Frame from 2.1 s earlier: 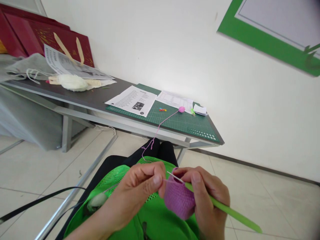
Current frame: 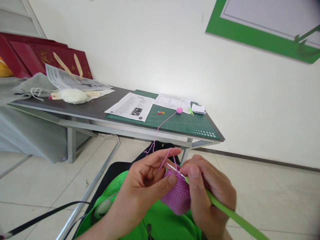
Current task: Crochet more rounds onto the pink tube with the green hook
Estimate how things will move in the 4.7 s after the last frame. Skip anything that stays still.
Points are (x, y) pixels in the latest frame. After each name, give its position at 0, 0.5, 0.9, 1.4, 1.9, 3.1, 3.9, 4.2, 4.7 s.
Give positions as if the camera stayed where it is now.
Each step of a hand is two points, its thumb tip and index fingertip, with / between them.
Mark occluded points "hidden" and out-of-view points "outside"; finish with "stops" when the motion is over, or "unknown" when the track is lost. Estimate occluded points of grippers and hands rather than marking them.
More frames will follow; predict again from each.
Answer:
pink crocheted tube: (177, 192) (180, 196) (180, 201) (179, 195) (193, 213) (196, 216) (177, 169) (179, 177) (188, 196)
green-handled crochet hook: (216, 203) (219, 208) (218, 209) (210, 210) (238, 213) (242, 224) (201, 202) (201, 206) (220, 216)
left hand: (180, 176)/(181, 152) (181, 182)/(183, 151) (181, 186)/(182, 155) (184, 181)/(177, 153) (190, 196)/(187, 159) (196, 198)/(189, 165) (183, 172)/(171, 144) (182, 174)/(176, 147) (190, 180)/(184, 152)
right hand: (189, 167)/(183, 185) (191, 175)/(182, 186) (201, 181)/(184, 187) (184, 184)/(178, 180) (216, 207)/(194, 205) (216, 214)/(202, 212) (193, 182)/(183, 181) (193, 204)/(184, 186) (207, 205)/(201, 202)

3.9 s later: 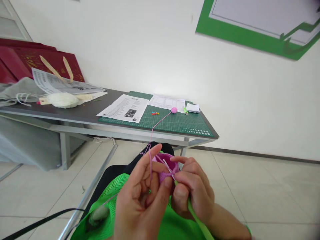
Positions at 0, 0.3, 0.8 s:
pink crocheted tube: (166, 171) (167, 179) (175, 197)
green-handled crochet hook: (188, 202) (186, 207) (206, 215)
left hand: (171, 173)/(160, 146) (169, 175)/(165, 148) (177, 181)/(173, 153)
right hand: (180, 182)/(171, 183) (178, 206)/(171, 188) (194, 205)/(189, 202)

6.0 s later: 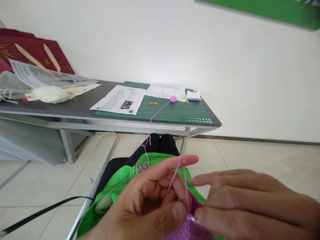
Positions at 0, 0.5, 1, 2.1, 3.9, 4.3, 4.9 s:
pink crocheted tube: (189, 223) (189, 225) (184, 220) (187, 193) (180, 195) (179, 192) (177, 197)
green-handled crochet hook: hidden hidden (204, 221) (202, 212) hidden hidden (201, 196)
left hand: (194, 209)/(195, 159) (195, 208)/(197, 159) (191, 197)/(193, 154) (193, 201)/(185, 152) (187, 194)/(183, 151) (187, 191)/(172, 141) (181, 186)/(165, 133)

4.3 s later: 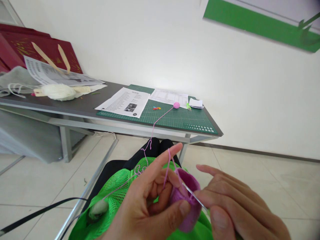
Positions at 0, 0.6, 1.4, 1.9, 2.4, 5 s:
pink crocheted tube: (187, 200) (185, 205) (193, 207) (196, 209) (194, 203) hidden
green-handled crochet hook: hidden (209, 206) (216, 207) hidden hidden (212, 208)
left hand: (195, 199)/(179, 147) (189, 193)/(173, 139) (192, 199)/(179, 146) (205, 218)/(187, 153) (192, 200)/(171, 141) unknown

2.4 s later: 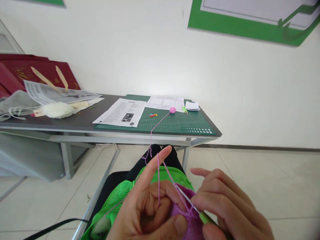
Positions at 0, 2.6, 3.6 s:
pink crocheted tube: (188, 215) hidden (187, 226)
green-handled crochet hook: hidden (205, 219) (219, 214)

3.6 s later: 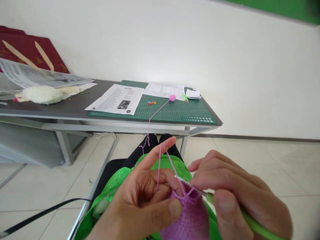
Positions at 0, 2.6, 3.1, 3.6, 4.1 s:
pink crocheted tube: (189, 217) (197, 223) (199, 229) (207, 224) (205, 225)
green-handled crochet hook: (230, 209) hidden (231, 230) (242, 236) (245, 215)
left hand: (186, 199)/(169, 141) (201, 202)/(183, 148) (206, 208)/(194, 154) (212, 211)/(198, 152) (208, 211)/(193, 152)

